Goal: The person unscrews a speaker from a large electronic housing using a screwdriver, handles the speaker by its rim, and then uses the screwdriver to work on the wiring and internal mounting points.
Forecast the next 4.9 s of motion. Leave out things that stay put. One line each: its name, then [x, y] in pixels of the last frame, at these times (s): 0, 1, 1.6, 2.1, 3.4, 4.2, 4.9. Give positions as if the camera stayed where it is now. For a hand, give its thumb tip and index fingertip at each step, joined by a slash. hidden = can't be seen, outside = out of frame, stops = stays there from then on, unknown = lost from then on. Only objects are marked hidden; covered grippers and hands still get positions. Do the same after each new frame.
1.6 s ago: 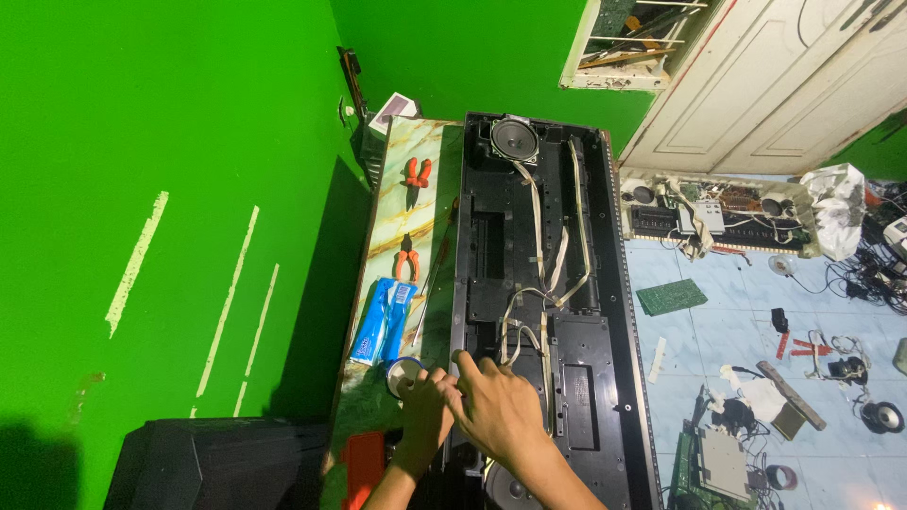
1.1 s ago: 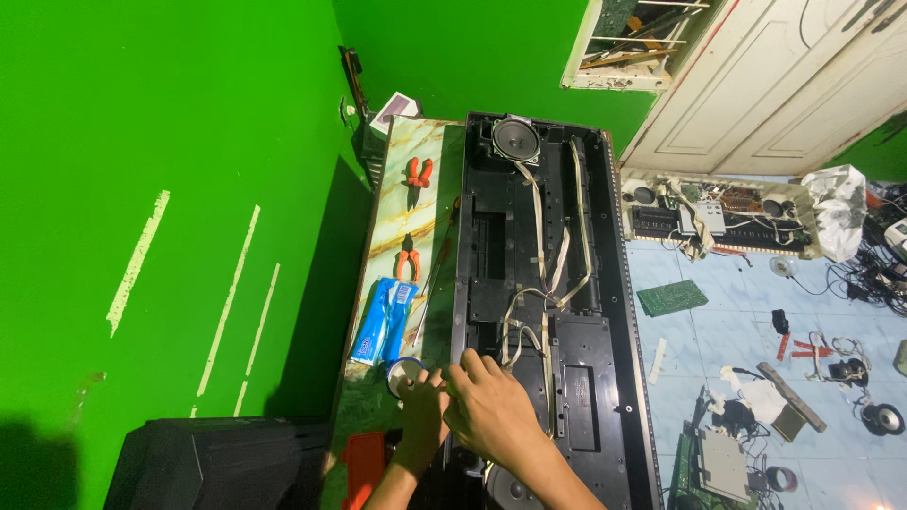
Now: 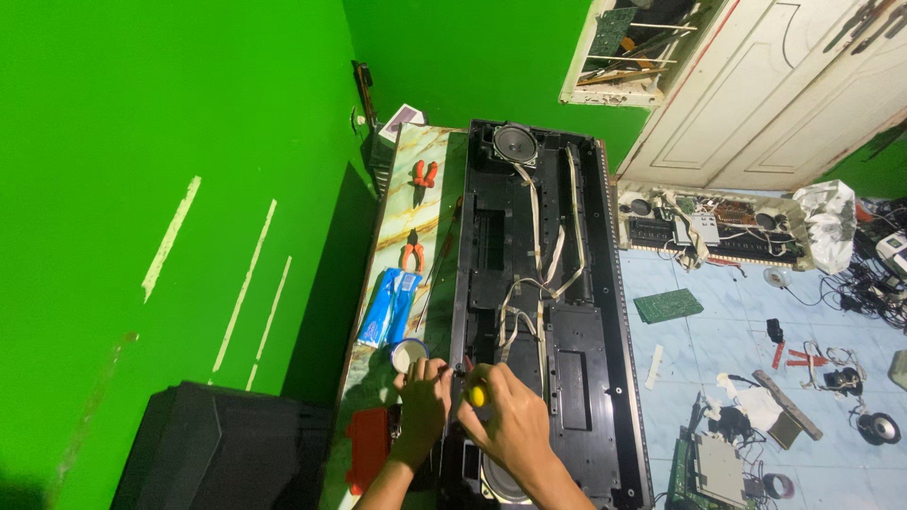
yellow and red handled screwdriver: [476, 392] [455, 390] [419, 411] [430, 405] [545, 483] [536, 478] [525, 485]
left hand: [449, 371]/[445, 367] [418, 438]/[413, 437] [409, 440]/[402, 430] [419, 448]/[415, 437] [485, 470]/[487, 464] [486, 482]/[481, 469] [486, 480]/[486, 469]
right hand: [462, 399]/[477, 373] [442, 394]/[458, 400] [410, 418]/[431, 417] [418, 412]/[438, 415] [537, 495]/[540, 464] [529, 489]/[531, 460] [514, 497]/[519, 465]

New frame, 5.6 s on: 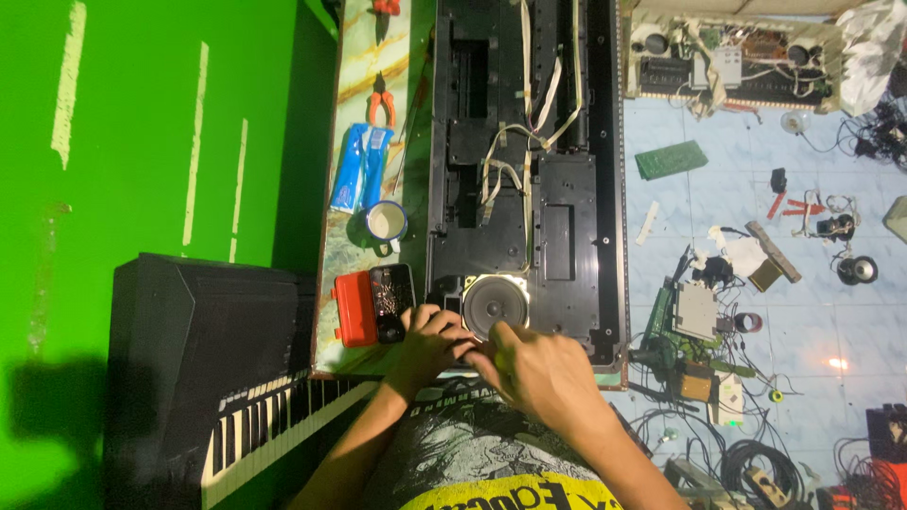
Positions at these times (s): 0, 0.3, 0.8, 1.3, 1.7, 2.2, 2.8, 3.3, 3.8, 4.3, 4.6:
left hand: [472, 348]/[468, 337] [464, 347]/[461, 340] [464, 351]/[462, 342] [467, 348]/[460, 340] [461, 353]/[456, 335] [462, 350]/[457, 341] [460, 353]/[452, 346] stops
right hand: [473, 358]/[507, 354] [456, 363]/[487, 352] [465, 360]/[487, 352] [472, 366]/[491, 349] [459, 381]/[476, 362] [465, 358]/[491, 323] [467, 366]/[492, 349] [468, 369]/[488, 357] [465, 376]/[483, 358] [454, 350]/[480, 339] [451, 355]/[472, 343]

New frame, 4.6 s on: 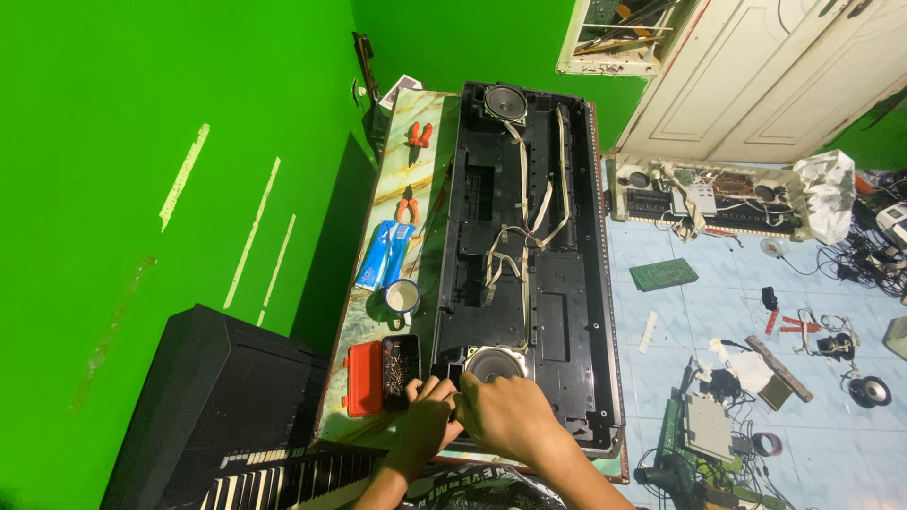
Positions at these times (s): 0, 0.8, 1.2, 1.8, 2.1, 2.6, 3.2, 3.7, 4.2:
right hand: [457, 404]/[476, 395] [441, 443]/[444, 422] [461, 403]/[487, 390] [478, 400]/[495, 394] [476, 407]/[491, 395] [480, 416]/[495, 398] [476, 414]/[486, 396] [473, 416]/[477, 393] [475, 415]/[478, 393]

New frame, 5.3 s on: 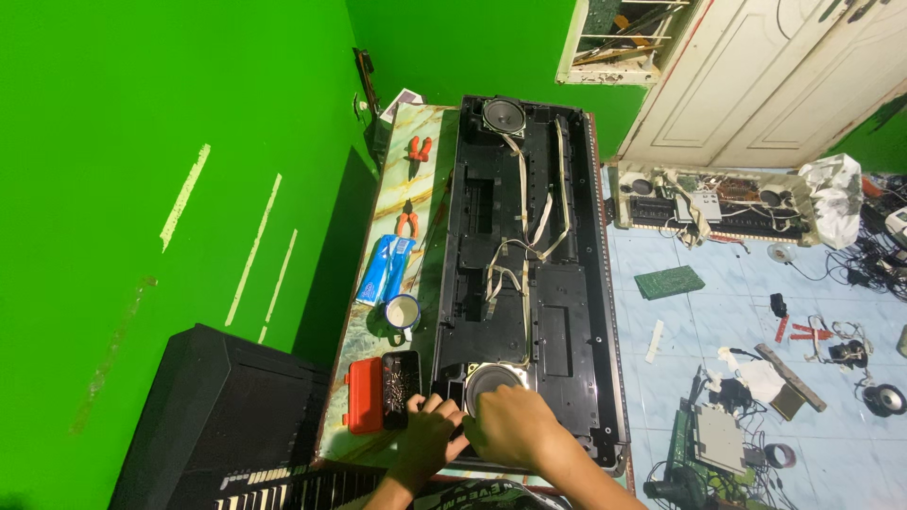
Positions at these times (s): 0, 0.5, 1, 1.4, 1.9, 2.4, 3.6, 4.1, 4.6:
right hand: [472, 428]/[502, 433] [480, 436]/[498, 435] [476, 438]/[496, 435] [465, 422]/[495, 409] [470, 428]/[485, 408] [463, 431]/[464, 403] [462, 419]/[478, 378] [466, 427]/[466, 402] [456, 426]/[477, 406]

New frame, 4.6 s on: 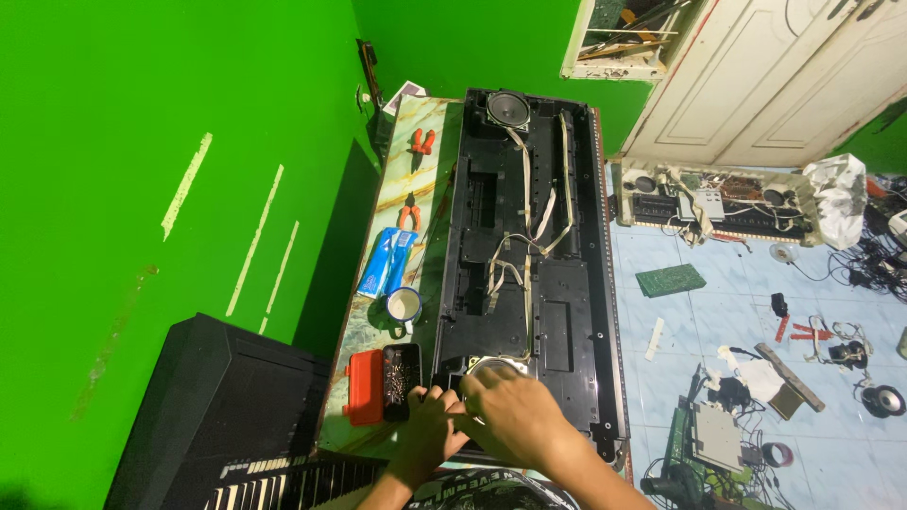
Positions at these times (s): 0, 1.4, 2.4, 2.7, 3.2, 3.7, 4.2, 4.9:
yellow and red handled screwdriver: [472, 405] hidden [467, 393] [470, 393] [467, 396] [469, 383] [474, 394] [473, 391]
right hand: [456, 419]/[477, 399] [468, 420]/[469, 372] [467, 408]/[476, 384] [452, 404]/[474, 381] [452, 403]/[481, 386] [455, 384]/[484, 376] [462, 410]/[479, 379] [461, 398]/[480, 378]

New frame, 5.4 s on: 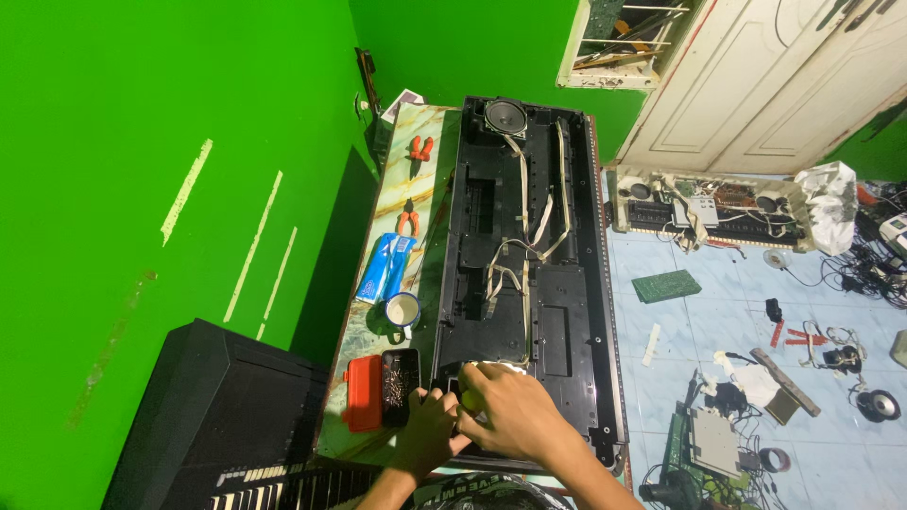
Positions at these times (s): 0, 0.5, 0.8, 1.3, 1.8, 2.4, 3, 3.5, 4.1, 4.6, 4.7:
right hand: [462, 417]/[473, 380] [457, 399]/[479, 386] [454, 402]/[478, 383] [457, 404]/[476, 374] [458, 399]/[484, 376] [458, 404]/[479, 380] [460, 404]/[475, 387] [461, 398]/[475, 377] [457, 417]/[472, 390] [451, 405]/[466, 390] [455, 408]/[468, 387]

